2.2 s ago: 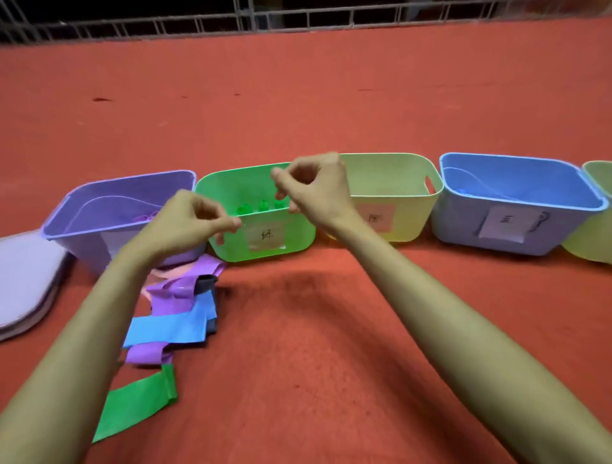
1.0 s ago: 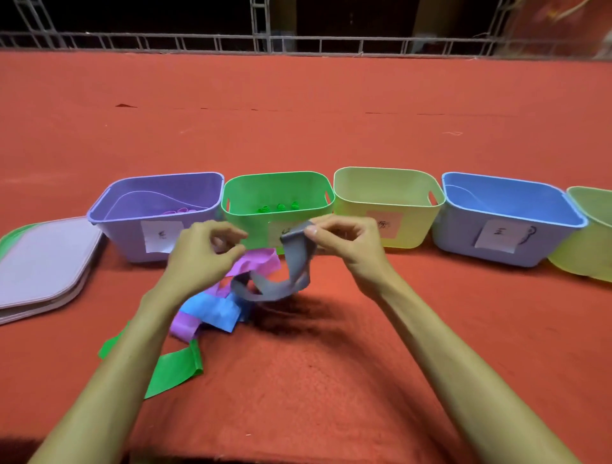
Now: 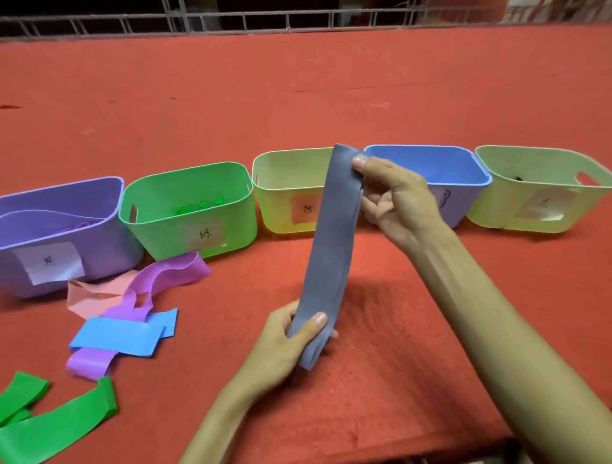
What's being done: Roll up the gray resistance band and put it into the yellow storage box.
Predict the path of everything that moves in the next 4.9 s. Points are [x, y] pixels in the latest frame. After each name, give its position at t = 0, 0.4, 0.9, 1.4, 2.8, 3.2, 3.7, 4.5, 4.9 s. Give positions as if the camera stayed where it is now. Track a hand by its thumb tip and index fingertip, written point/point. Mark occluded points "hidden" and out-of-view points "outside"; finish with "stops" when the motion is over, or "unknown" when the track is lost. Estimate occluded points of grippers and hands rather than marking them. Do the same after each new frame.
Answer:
gray resistance band: [330, 256] [325, 312] [326, 320] stops
left hand: [326, 314]/[326, 320] [313, 371]/[307, 389] [329, 379]/[295, 389] [319, 389]/[312, 388] [325, 241]/[327, 243] [328, 235]/[327, 248] [328, 243]/[328, 249] [328, 249]/[328, 251] [327, 249]/[328, 248]
right hand: [352, 169]/[357, 166] [329, 238]/[330, 235] [340, 237]/[363, 252] [339, 246]/[339, 246] [337, 231]/[339, 247] [334, 236]/[332, 247] [335, 245]/[333, 241] [332, 249]/[333, 247] [334, 247]/[334, 249]

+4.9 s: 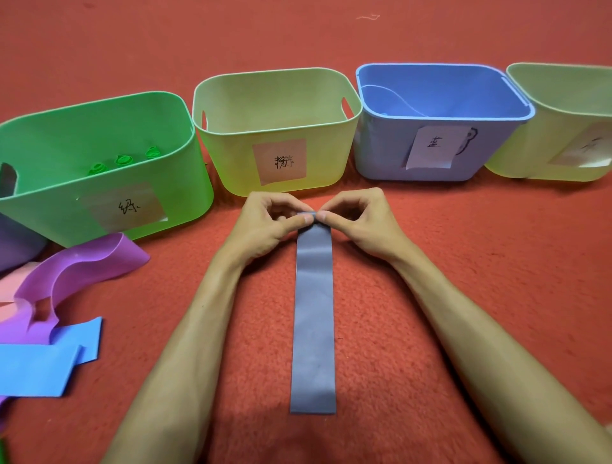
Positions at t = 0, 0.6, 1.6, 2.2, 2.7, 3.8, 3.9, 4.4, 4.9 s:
gray resistance band: [314, 311] [312, 303] [315, 289] [316, 279] [317, 271] [317, 256] [316, 255] [319, 247] [319, 242]
right hand: [320, 214]/[320, 216] [319, 215]/[321, 219] [322, 218]/[325, 213] [324, 217]/[321, 207] [324, 213]/[324, 213] [325, 207]/[325, 211] [327, 202]/[325, 215] [323, 215]/[321, 202] [323, 215]/[320, 202]

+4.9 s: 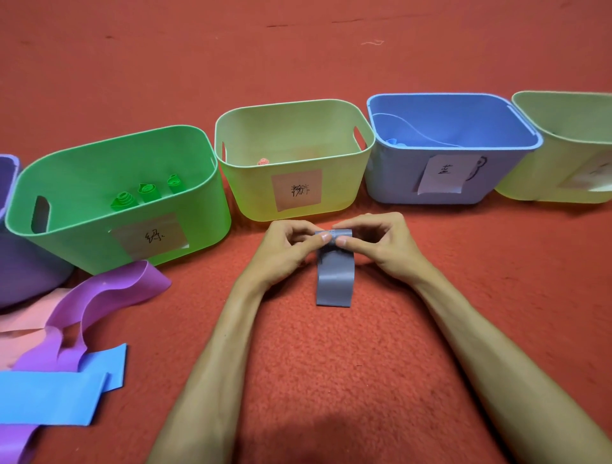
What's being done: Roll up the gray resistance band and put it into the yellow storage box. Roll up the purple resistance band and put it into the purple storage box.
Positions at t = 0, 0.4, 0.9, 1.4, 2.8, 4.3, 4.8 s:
gray resistance band: [336, 267] [334, 263] [333, 256] [334, 252] [458, 167] hidden [607, 134]
left hand: [327, 237]/[328, 239] [327, 242]/[328, 233] [326, 243]/[325, 231] [326, 239]/[328, 235] [467, 183]/[457, 163] [541, 132]/[555, 111] [435, 208]/[439, 193]
right hand: [339, 240]/[336, 228] [338, 238]/[334, 234] [339, 235]/[335, 235] [343, 233]/[336, 228] [471, 185]/[471, 152] [542, 139]/[551, 124] [424, 180]/[427, 175]

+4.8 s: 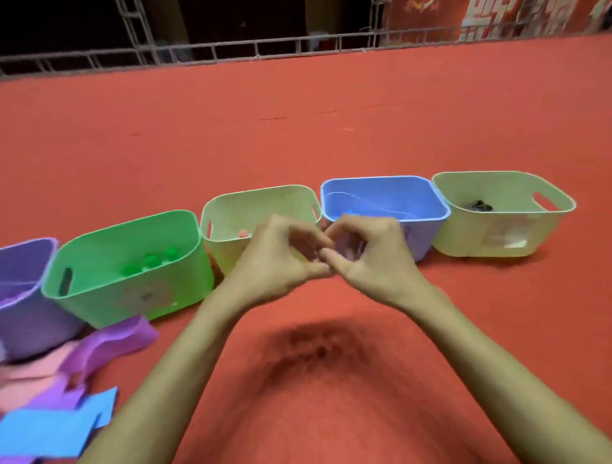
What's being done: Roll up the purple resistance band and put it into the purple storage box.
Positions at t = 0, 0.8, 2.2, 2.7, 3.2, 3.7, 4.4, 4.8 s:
purple resistance band: [91, 356] [33, 382] [153, 347] [268, 263] [247, 309] [260, 310] [281, 339] [281, 386]
blue resistance band: [53, 429] [53, 429] [53, 429] [62, 437] [70, 444] stops
left hand: [334, 272]/[334, 262] [84, 394]/[75, 370] [184, 251]/[168, 242] [281, 192]/[258, 172] [269, 262]/[246, 242] [273, 258]/[258, 236] [296, 425]/[297, 428] [259, 402]/[226, 446]
right hand: [326, 253]/[329, 249] [141, 340]/[138, 337] [272, 359]/[290, 369] unknown

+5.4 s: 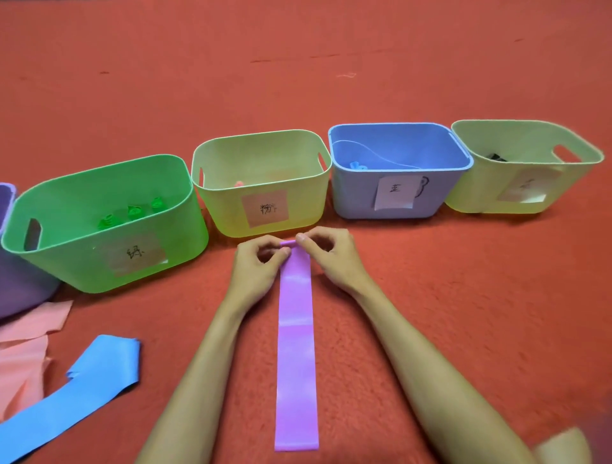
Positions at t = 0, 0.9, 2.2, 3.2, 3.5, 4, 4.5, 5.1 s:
purple resistance band: [296, 342] [296, 347] [296, 336] [296, 329] [295, 323] [295, 316] [292, 309] [291, 303]
left hand: [286, 252]/[290, 249] [285, 251]/[291, 252] [286, 250]/[288, 255] [285, 258]/[286, 257] [285, 254]/[286, 256] [288, 262]/[286, 255] stops
right hand: [299, 238]/[297, 243] [297, 252]/[295, 253] [295, 248]/[295, 249] [295, 257]/[297, 254] [297, 256]/[295, 252] [297, 256]/[295, 255] stops

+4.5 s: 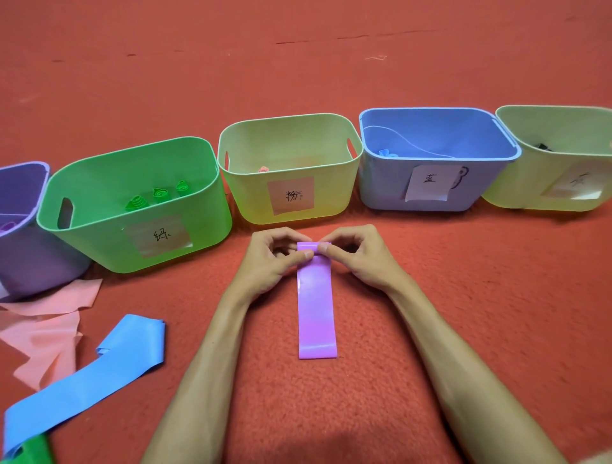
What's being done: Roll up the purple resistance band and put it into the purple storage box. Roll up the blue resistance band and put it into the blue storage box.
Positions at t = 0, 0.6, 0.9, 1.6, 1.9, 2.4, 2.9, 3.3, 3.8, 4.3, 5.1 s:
purple resistance band: [316, 299] [315, 294] [316, 287] [314, 281] [312, 276] [311, 270] [313, 262] [309, 250] [231, 265] outside hidden
left hand: [312, 254]/[311, 245] [311, 251]/[311, 246] [311, 247]/[313, 250] [309, 249]/[312, 249] [315, 256]/[315, 242] [311, 251]/[314, 246] [312, 251]/[316, 248] [311, 254]/[310, 243] [237, 279]/[233, 264] outside outside
right hand: [321, 246]/[318, 248] [320, 249]/[319, 248] [324, 253]/[321, 241] [323, 255]/[321, 241] [321, 251]/[317, 244] [320, 250]/[319, 240] [322, 257]/[320, 239] [316, 256]/[311, 240] [245, 270]/[240, 222] outside outside

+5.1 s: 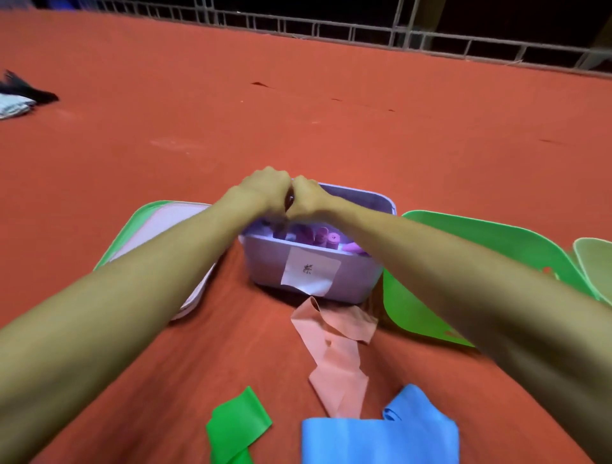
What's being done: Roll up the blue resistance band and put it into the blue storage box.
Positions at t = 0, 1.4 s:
blue resistance band: [382, 438] outside
left hand: [277, 230]/[276, 210] [430, 460]/[418, 461]
right hand: [281, 227]/[284, 215] outside

